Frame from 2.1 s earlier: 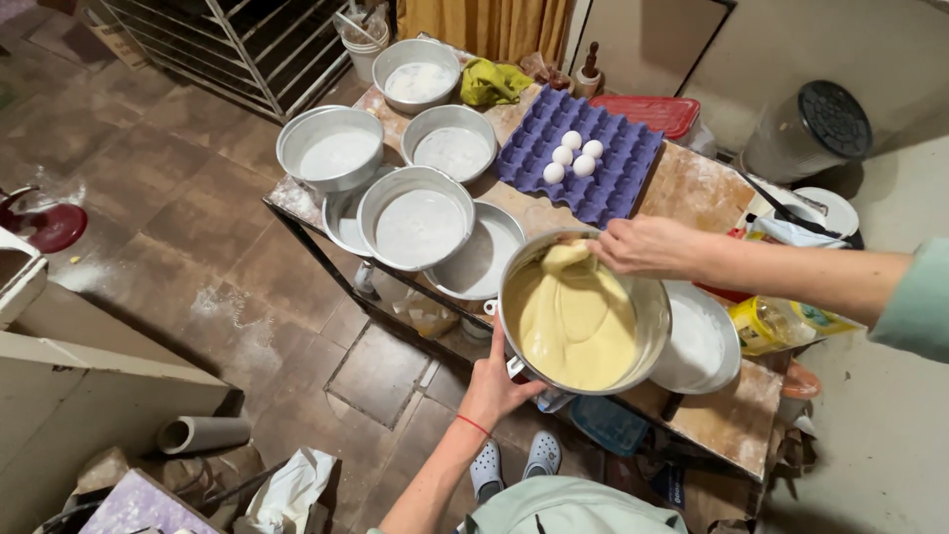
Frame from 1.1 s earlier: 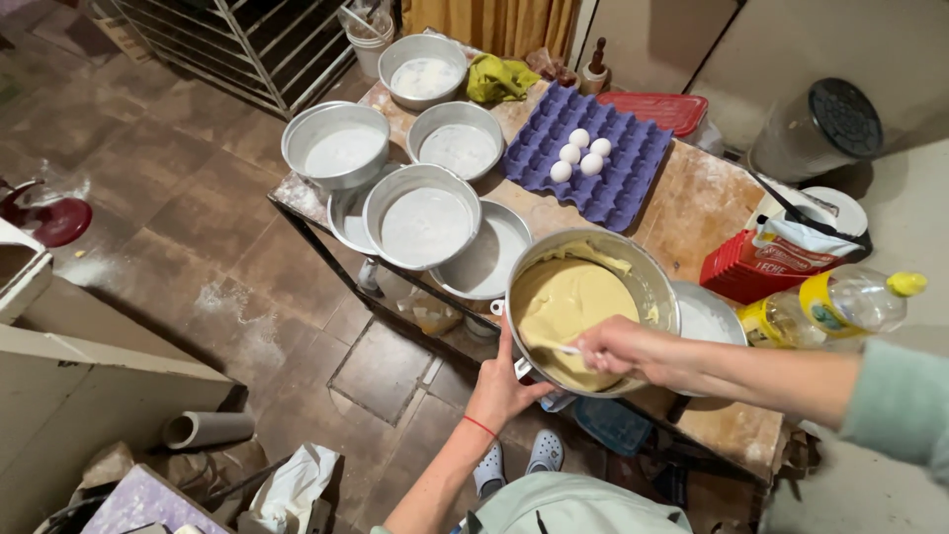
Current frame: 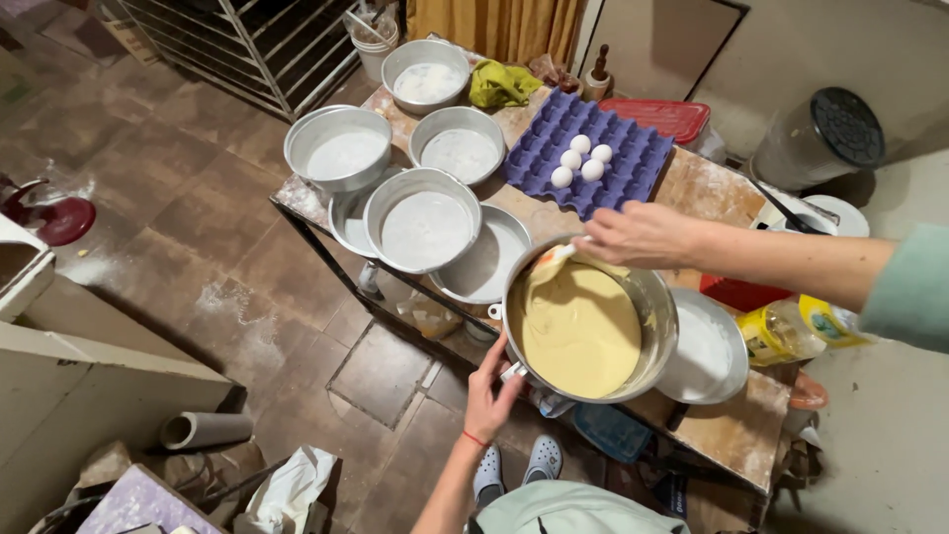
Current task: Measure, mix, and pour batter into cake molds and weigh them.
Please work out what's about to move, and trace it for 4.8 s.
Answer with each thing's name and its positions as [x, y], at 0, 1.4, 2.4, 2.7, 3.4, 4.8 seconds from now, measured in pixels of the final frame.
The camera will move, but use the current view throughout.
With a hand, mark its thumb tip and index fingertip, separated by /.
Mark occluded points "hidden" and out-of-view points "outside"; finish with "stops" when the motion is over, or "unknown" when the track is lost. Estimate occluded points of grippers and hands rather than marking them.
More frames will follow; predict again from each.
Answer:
large steel mixing bowl: [590, 317] [615, 310] [739, 316] [751, 306] [744, 300] [731, 285]
white and orange spatula: [564, 254] [686, 310] [806, 359] [818, 356] [795, 355] [819, 367]
left hand: [523, 374]/[507, 329] [501, 288]/[527, 333] [715, 205]/[670, 259] [741, 194]/[687, 245] [741, 192]/[687, 237] [712, 166]/[661, 230]
right hand: [606, 246]/[583, 234] [754, 357]/[732, 323] [861, 431]/[843, 383] [878, 427]/[850, 376] [865, 421]/[832, 377] [896, 442]/[854, 391]

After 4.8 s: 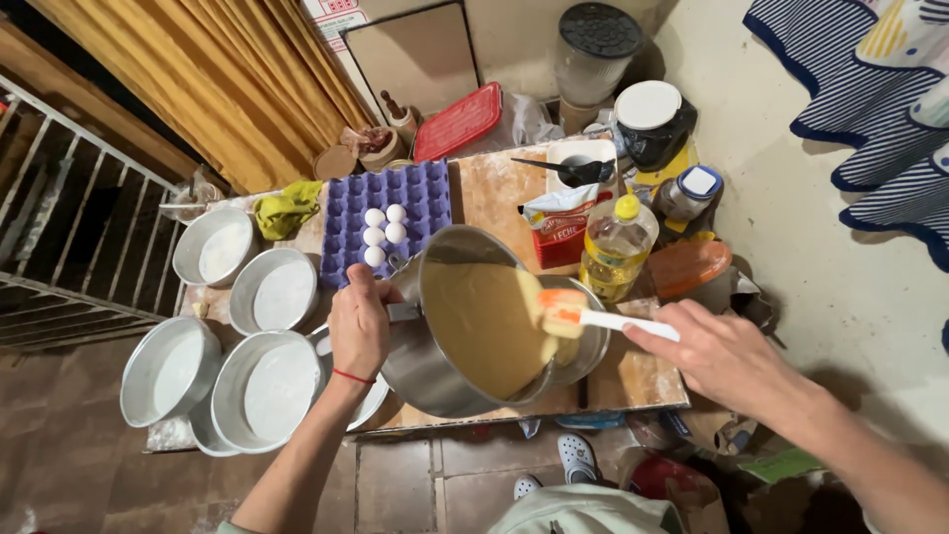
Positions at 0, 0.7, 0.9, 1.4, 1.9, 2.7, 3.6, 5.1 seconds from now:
large steel mixing bowl: [469, 320] [467, 318] [465, 318] [467, 317] [452, 319] [392, 407] [396, 391] [425, 373]
white and orange spatula: [601, 317] [621, 318] [622, 312] [591, 289] [605, 327] [612, 325] [511, 330] [478, 389]
round aluminum cake pan: [572, 331] [572, 331] [572, 331] [572, 331] [572, 331] [572, 331] [572, 331] [625, 362]
left hand: [356, 267]/[399, 307] [356, 265]/[400, 309] [355, 268]/[399, 308] [348, 274]/[395, 307] [296, 326]/[376, 346] [303, 487]/[388, 450] [376, 488]/[428, 480] [372, 448]/[391, 450]
right hand: [686, 341]/[633, 321] [701, 342]/[645, 320] [724, 358]/[661, 313] [654, 308]/[617, 281] [685, 346]/[631, 317] [658, 341]/[640, 321] [553, 350]/[536, 326] [677, 398]/[677, 390]

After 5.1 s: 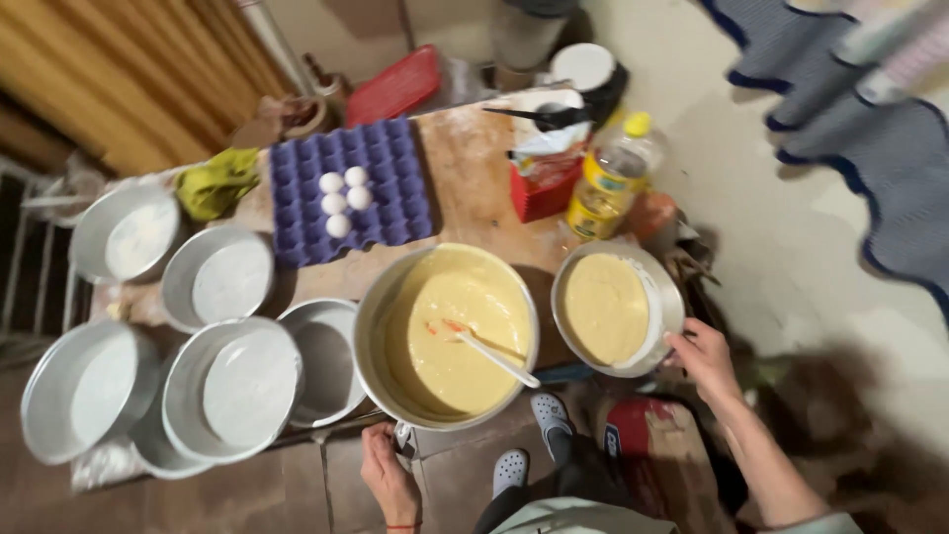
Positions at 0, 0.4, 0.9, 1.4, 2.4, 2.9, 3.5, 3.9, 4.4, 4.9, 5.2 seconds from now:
large steel mixing bowl: [446, 337] [434, 333] [494, 347] stops
round aluminum cake pan: [617, 309] [720, 363] outside outside hidden hidden outside outside [672, 292] [428, 149] [455, 158]
left hand: [376, 434]/[395, 433] [415, 458]/[395, 436] outside outside outside outside outside outside [601, 486]/[593, 429] [392, 390]/[378, 358] [363, 333]/[352, 314]
right hand: [668, 336]/[665, 328] [772, 430]/[767, 416] outside outside outside outside outside outside [770, 326]/[750, 278] [472, 174]/[470, 162] [486, 181]/[480, 182]

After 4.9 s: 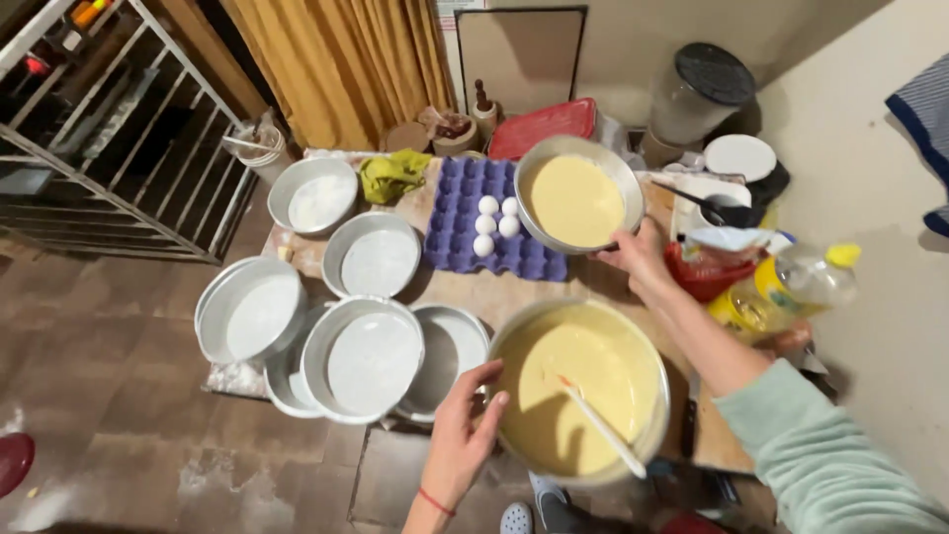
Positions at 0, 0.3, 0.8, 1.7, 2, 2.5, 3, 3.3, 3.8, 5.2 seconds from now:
large steel mixing bowl: [575, 392] [575, 392] [575, 392] [575, 392] [575, 392] [575, 392] [575, 392] [571, 387] [563, 421] [565, 427]
white and orange spatula: [599, 424] [599, 424] [599, 424] [599, 424] [599, 424] [599, 424] [599, 424] [599, 424] [599, 424] [580, 418]
round aluminum cake pan: [578, 194] [591, 208] [622, 197] stops
round aluminum cake pan: [362, 357] [362, 357] [362, 357] [362, 357] [362, 357] [368, 346] [597, 302] [816, 399] [699, 388] [698, 368]
left hand: [505, 397]/[498, 364] [486, 337]/[478, 317] [489, 341]/[484, 323] [466, 361]/[457, 338] [403, 427]/[396, 407] [358, 497]/[362, 473] [496, 462]/[506, 456] [482, 441]/[511, 460] [443, 492]/[485, 513] [455, 480]/[489, 509]
right hand: [612, 229]/[613, 218] [614, 237]/[607, 236] [629, 228]/[641, 229] [599, 225]/[598, 214] [484, 263]/[475, 250] [423, 306]/[423, 296] [709, 314]/[709, 278] [925, 454]/[919, 428] [759, 402]/[761, 384] [611, 443]/[610, 421]

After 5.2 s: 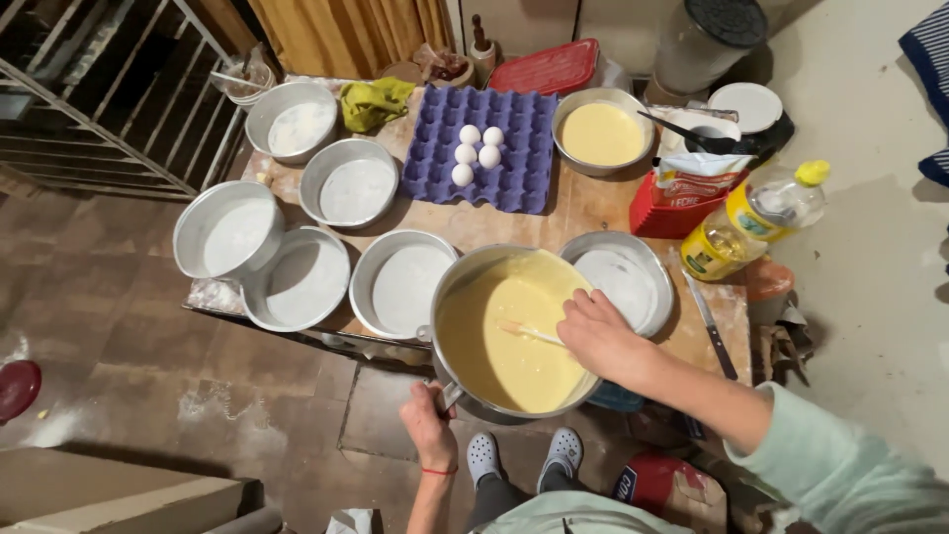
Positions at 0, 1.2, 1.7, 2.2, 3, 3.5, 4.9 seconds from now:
large steel mixing bowl: [516, 332] [577, 237] [586, 250] [580, 229] [578, 236] [579, 241] [563, 244]
white and orange spatula: [540, 335] [586, 271] [597, 302] [659, 230] [657, 253] [668, 257] [686, 250]
left hand: [412, 384]/[446, 415] [432, 171]/[472, 234] [464, 161]/[492, 228] [495, 134]/[503, 193] [566, 160]/[525, 199] [558, 167]/[519, 209] [510, 161]/[504, 212]
right hand: [568, 358]/[569, 338] [639, 270]/[651, 246] [635, 311]/[604, 291] [731, 235]/[681, 213] [719, 269]/[679, 241] [736, 275]/[697, 249] [765, 277]/[715, 246]

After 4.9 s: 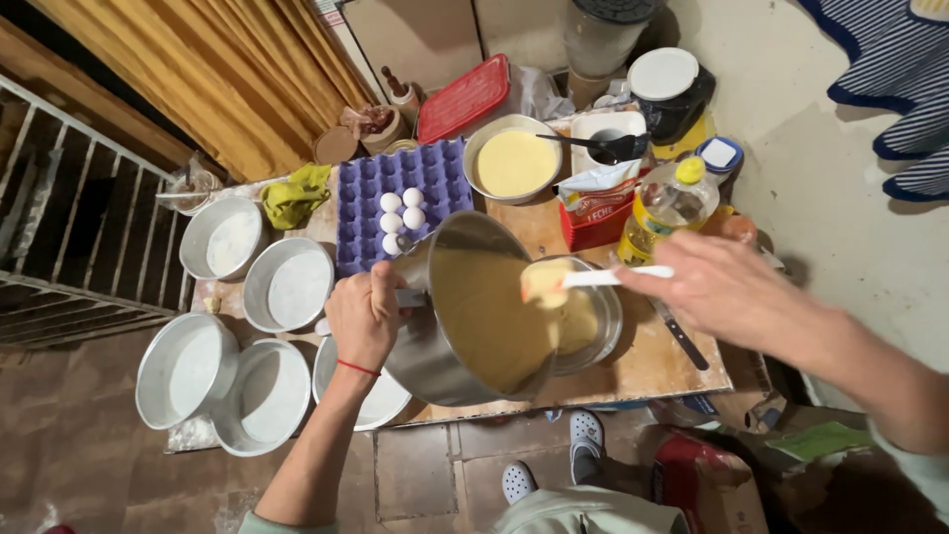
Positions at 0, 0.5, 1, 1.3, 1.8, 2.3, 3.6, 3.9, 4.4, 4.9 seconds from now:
large steel mixing bowl: [472, 310] [469, 311] [470, 313] [468, 315] [461, 341] [473, 397] [483, 382] stops
white and orange spatula: [590, 279] [624, 288] [585, 263] [592, 284] [614, 305] [599, 294] [431, 348] [434, 385] [428, 338] [457, 378]
left hand: [385, 259]/[408, 295] [360, 266]/[392, 296] [361, 275]/[394, 304] [351, 281]/[388, 305] [299, 416]/[392, 396] [347, 502]/[432, 475] [374, 462]/[422, 470] [371, 443]/[414, 455] [367, 423]/[403, 442] [373, 417]/[396, 442]
right hand: [670, 286]/[618, 266] [703, 293]/[645, 272] [646, 260]/[615, 251] [653, 283]/[622, 271] [682, 306]/[644, 293] [663, 296]/[639, 280] [478, 335]/[451, 329] [466, 366]/[452, 363] [466, 316]/[455, 308] [480, 340]/[469, 334]

